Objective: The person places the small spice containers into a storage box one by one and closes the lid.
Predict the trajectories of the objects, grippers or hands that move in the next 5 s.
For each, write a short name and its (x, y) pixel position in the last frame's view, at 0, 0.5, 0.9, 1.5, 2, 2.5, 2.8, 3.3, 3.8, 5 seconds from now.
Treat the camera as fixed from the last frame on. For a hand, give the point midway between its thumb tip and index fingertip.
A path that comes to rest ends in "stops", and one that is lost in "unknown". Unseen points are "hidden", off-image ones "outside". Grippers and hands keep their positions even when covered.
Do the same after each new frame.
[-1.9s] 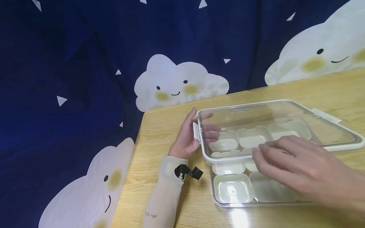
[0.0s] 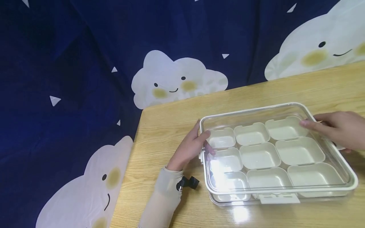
clear plastic lid with white rim and latches: (267, 146) (268, 149) (268, 151) stops
left hand: (210, 123) (209, 129) (211, 135) (212, 134) (212, 135) stops

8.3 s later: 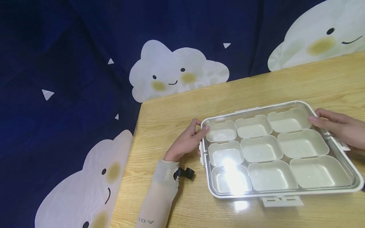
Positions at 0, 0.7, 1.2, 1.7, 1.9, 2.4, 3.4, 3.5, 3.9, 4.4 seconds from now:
left hand: (209, 128) (208, 133) (204, 139) (203, 143) (203, 143) (205, 144) (205, 142) stops
right hand: (313, 123) (311, 124) (315, 121) (323, 125) (321, 126) stops

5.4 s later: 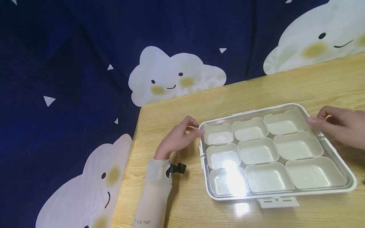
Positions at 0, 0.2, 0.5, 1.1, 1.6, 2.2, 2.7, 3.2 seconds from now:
left hand: (203, 130) (208, 123) (224, 119) (240, 120) (247, 117) (244, 120) (244, 120) unknown
right hand: (316, 123) (317, 123) (311, 130) (287, 183) (282, 198) (279, 197) (275, 193) unknown

